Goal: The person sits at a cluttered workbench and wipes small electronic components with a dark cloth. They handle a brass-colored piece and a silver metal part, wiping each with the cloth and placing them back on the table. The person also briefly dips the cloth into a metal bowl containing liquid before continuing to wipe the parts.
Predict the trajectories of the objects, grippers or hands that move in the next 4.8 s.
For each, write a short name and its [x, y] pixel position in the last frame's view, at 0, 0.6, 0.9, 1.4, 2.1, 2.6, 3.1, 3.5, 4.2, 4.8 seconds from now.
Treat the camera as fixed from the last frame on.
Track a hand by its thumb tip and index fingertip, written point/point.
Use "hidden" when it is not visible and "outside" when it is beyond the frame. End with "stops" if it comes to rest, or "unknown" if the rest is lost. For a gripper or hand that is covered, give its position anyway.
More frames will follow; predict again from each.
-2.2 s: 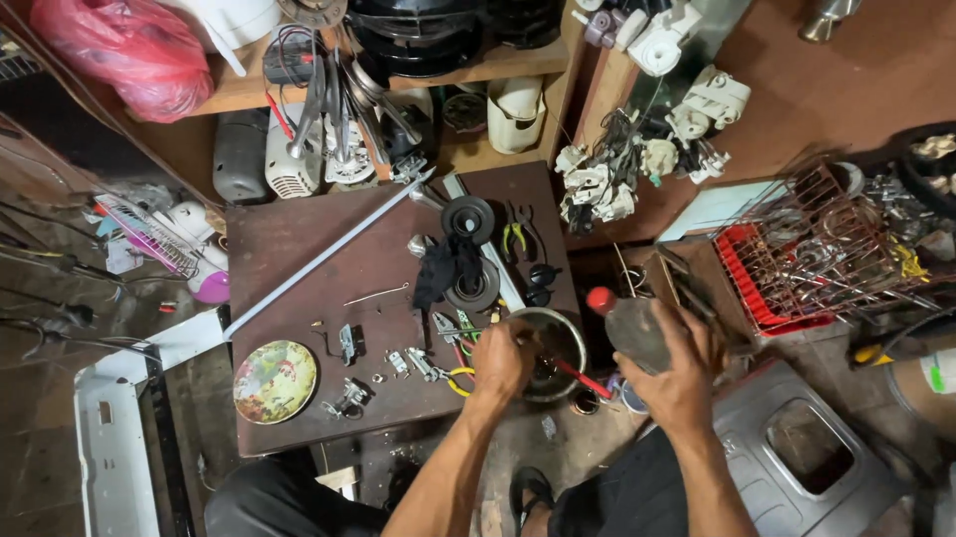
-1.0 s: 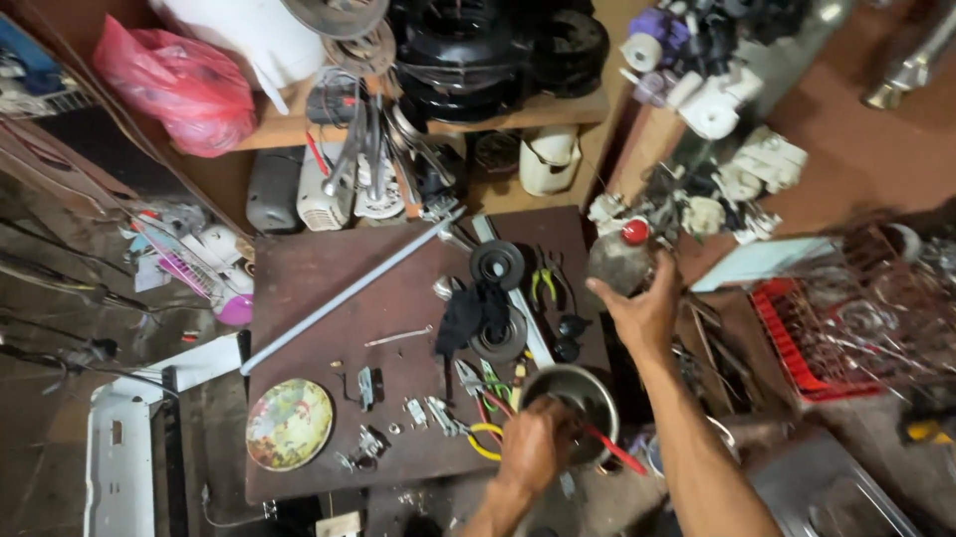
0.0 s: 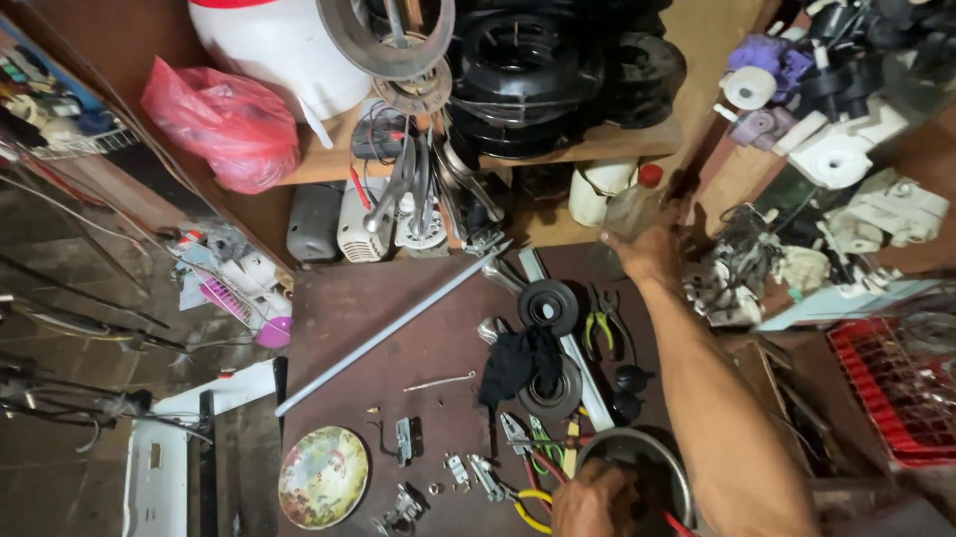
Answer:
dark cloth: [520, 362] [520, 362] [520, 362] [524, 340] outside outside outside outside outside outside
left hand: [626, 491]/[634, 475] [631, 516]/[631, 502] outside outside outside outside outside outside outside outside
right hand: [605, 234]/[684, 202] [771, 505]/[786, 487] [543, 406]/[542, 398] [526, 359]/[532, 347] outside outside outside outside outside outside

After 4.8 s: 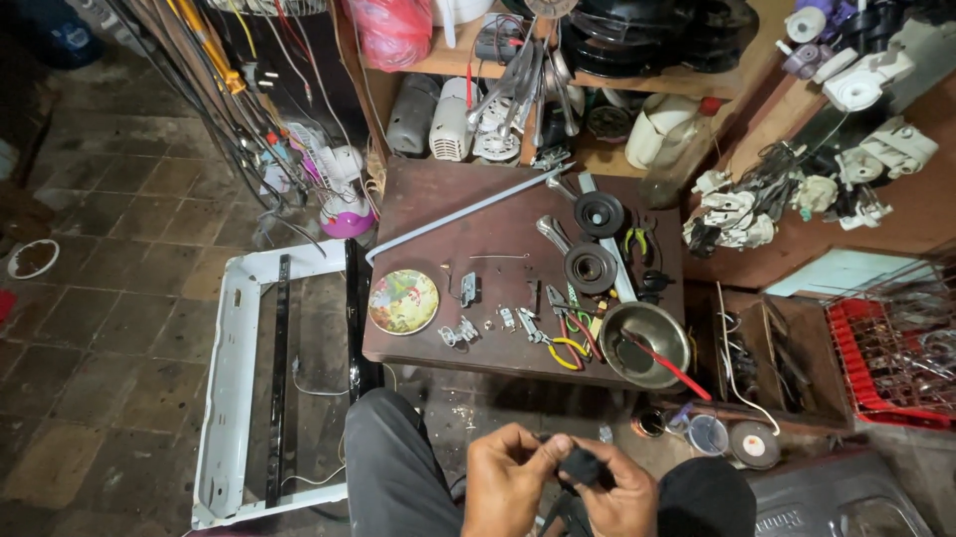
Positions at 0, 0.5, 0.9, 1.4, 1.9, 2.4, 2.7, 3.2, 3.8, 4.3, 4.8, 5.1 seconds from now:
dark cloth: [581, 468] [570, 471] [568, 455] [556, 455] [563, 439] [562, 439] [559, 450] [576, 451] [574, 455] [576, 467] [562, 442] [561, 452]
brass valve piece: hidden hidden hidden [553, 434] [555, 434] [516, 421] [542, 441] [558, 462] [562, 463] [567, 456] hidden hidden
left hand: [567, 437]/[543, 463] [560, 435]/[531, 462] [545, 463]/[554, 422] [533, 449]/[526, 455] [558, 444]/[555, 425] [508, 422]/[514, 411] [544, 449]/[528, 429] [560, 466]/[535, 444] [566, 471]/[540, 430] [568, 475]/[540, 416] [547, 455]/[545, 438] [551, 453]/[555, 451]
right hand: [564, 466]/[571, 440] [573, 448]/[570, 435] [578, 444]/[567, 425] [568, 443]/[566, 433] [573, 449]/[572, 429] [601, 433]/[589, 417] [574, 456]/[559, 427] [615, 452]/[604, 447] [607, 452]/[564, 435] [583, 450]/[576, 448] [579, 440]/[568, 439] [566, 458]/[565, 447]

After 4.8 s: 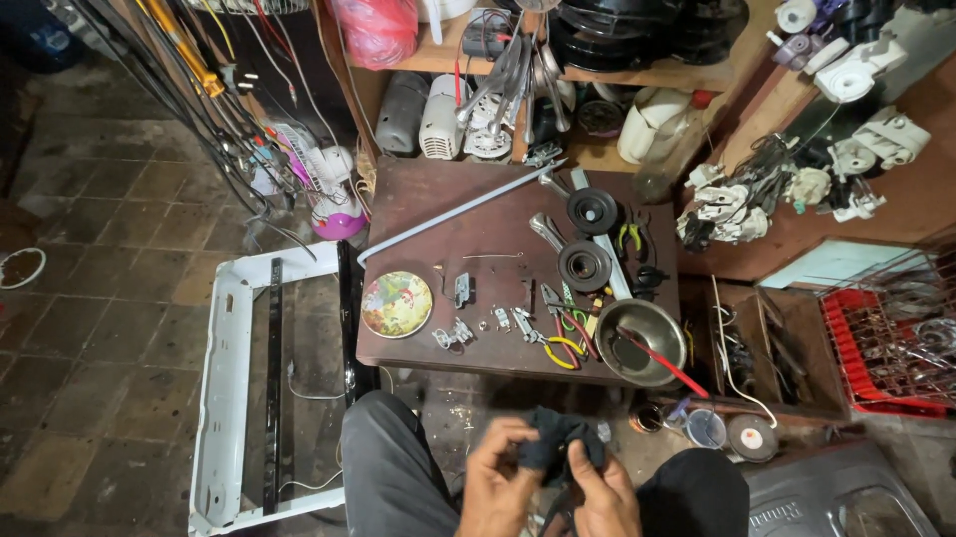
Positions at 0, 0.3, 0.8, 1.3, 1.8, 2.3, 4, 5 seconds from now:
dark cloth: [559, 443] [559, 454] [549, 448] [572, 443] [562, 444] [567, 490] [525, 414] [525, 414]
brass valve piece: hidden hidden hidden [559, 454] [559, 459] hidden [482, 417] [501, 454]
thin silver metal rod: [493, 255] [493, 255] [493, 255] [493, 255] [493, 255] [493, 255] hidden [651, 427]
left hand: [544, 459]/[541, 441] [547, 456]/[552, 454] [532, 443]/[526, 451] [561, 463]/[557, 438] [560, 466]/[557, 452] [520, 508]/[535, 499] [476, 407]/[478, 412] [496, 452]/[503, 447]
right hand: [575, 442]/[565, 441] [563, 461]/[562, 449] [562, 444]/[557, 437] [576, 448]/[557, 439] [587, 436]/[570, 439] [548, 495]/[527, 467] [506, 256]/[512, 244] [616, 433]/[625, 432]

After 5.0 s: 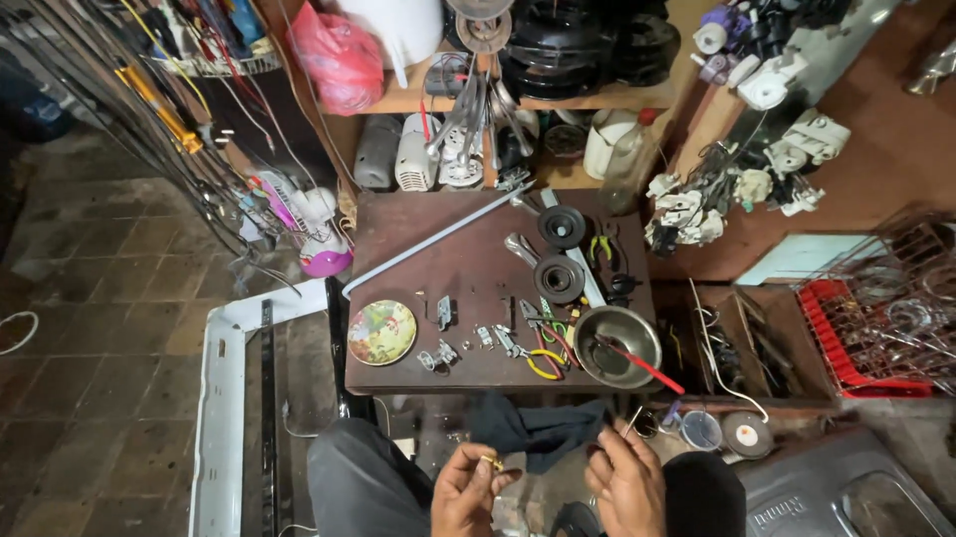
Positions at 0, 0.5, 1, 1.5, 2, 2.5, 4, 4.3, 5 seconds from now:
dark cloth: [541, 428] [541, 428] [541, 428] [528, 487] [554, 495] [548, 476] [555, 491] [552, 488] [559, 500]
brass valve piece: [491, 462] [532, 482] [509, 453] [496, 448] [496, 437] [497, 444] [503, 453] stops
thin silver metal rod: [630, 422] [567, 438] [556, 414] hidden hidden hidden hidden hidden hidden
left hand: [486, 460]/[493, 456] [535, 489]/[531, 481] [503, 450]/[510, 447] [496, 444]/[497, 448] [496, 437]/[497, 437] [492, 441]/[501, 437] [501, 451]/[506, 436] stops
right hand: [599, 432]/[607, 430] [553, 461]/[558, 450] [578, 440]/[567, 418] [531, 472]/[534, 464] [555, 485]/[560, 499] [551, 479]/[543, 471] [559, 484]/[547, 470] [554, 478]/[540, 466] [556, 485]/[543, 481]

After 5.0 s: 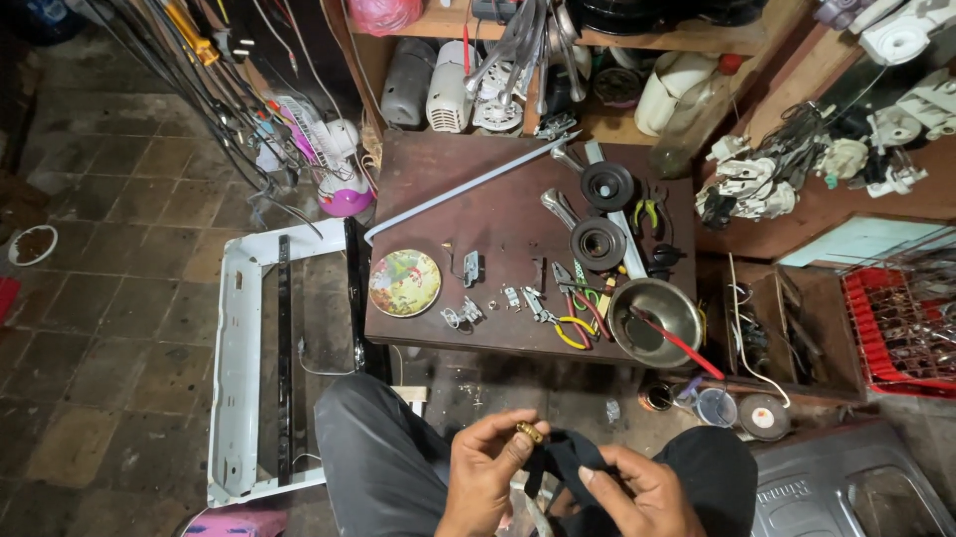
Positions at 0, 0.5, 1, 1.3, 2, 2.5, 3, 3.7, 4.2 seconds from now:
dark cloth: [565, 461] [568, 447] [562, 468] [569, 462] [566, 468] [570, 460] [575, 481] [578, 486] [583, 468]
brass valve piece: [530, 433] [546, 449] [533, 450] [532, 453] [546, 456] [546, 438] [554, 450] hidden hidden
left hand: [533, 435]/[534, 415] [554, 452]/[560, 434] [539, 455]/[534, 448] [541, 456]/[535, 450] [550, 466]/[540, 429] [559, 449]/[533, 426] [555, 459]/[545, 432] [572, 517]/[573, 418] [530, 425]/[554, 415]
right hand: [585, 472]/[571, 465] [583, 479]/[574, 454] [586, 482]/[575, 473] [598, 482]/[582, 470] [590, 492]/[574, 479] [582, 479]/[573, 467] [579, 487]/[567, 485] [563, 528]/[564, 512] [591, 468]/[590, 463]

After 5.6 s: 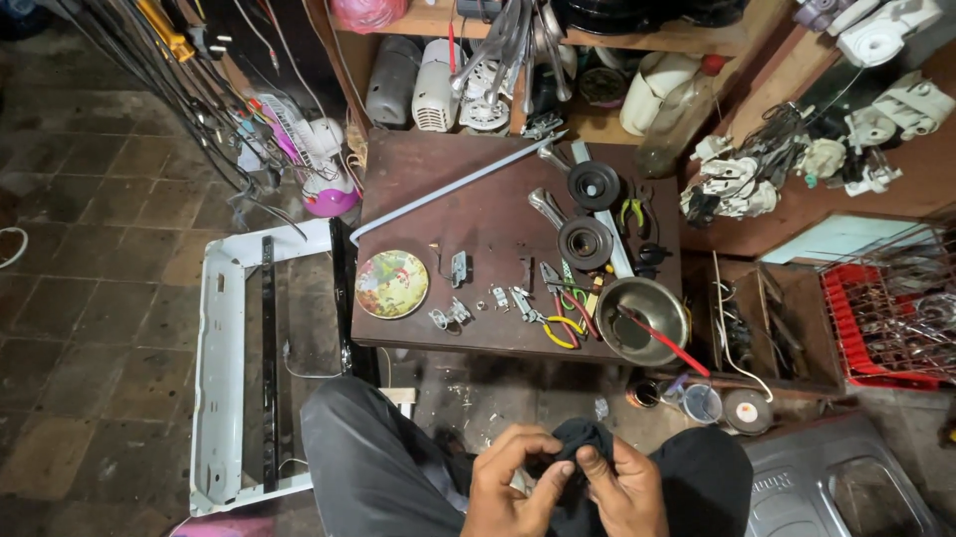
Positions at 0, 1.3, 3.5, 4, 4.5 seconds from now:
dark cloth: [580, 455] [584, 460] hidden hidden [569, 410]
tiny brass nozzle: [433, 245] [433, 245] [433, 245] [470, 284] [534, 351]
left hand: [569, 460]/[558, 452] [553, 462]/[552, 453] [424, 243]/[430, 243] [418, 224]/[418, 231] [523, 353]/[526, 365]

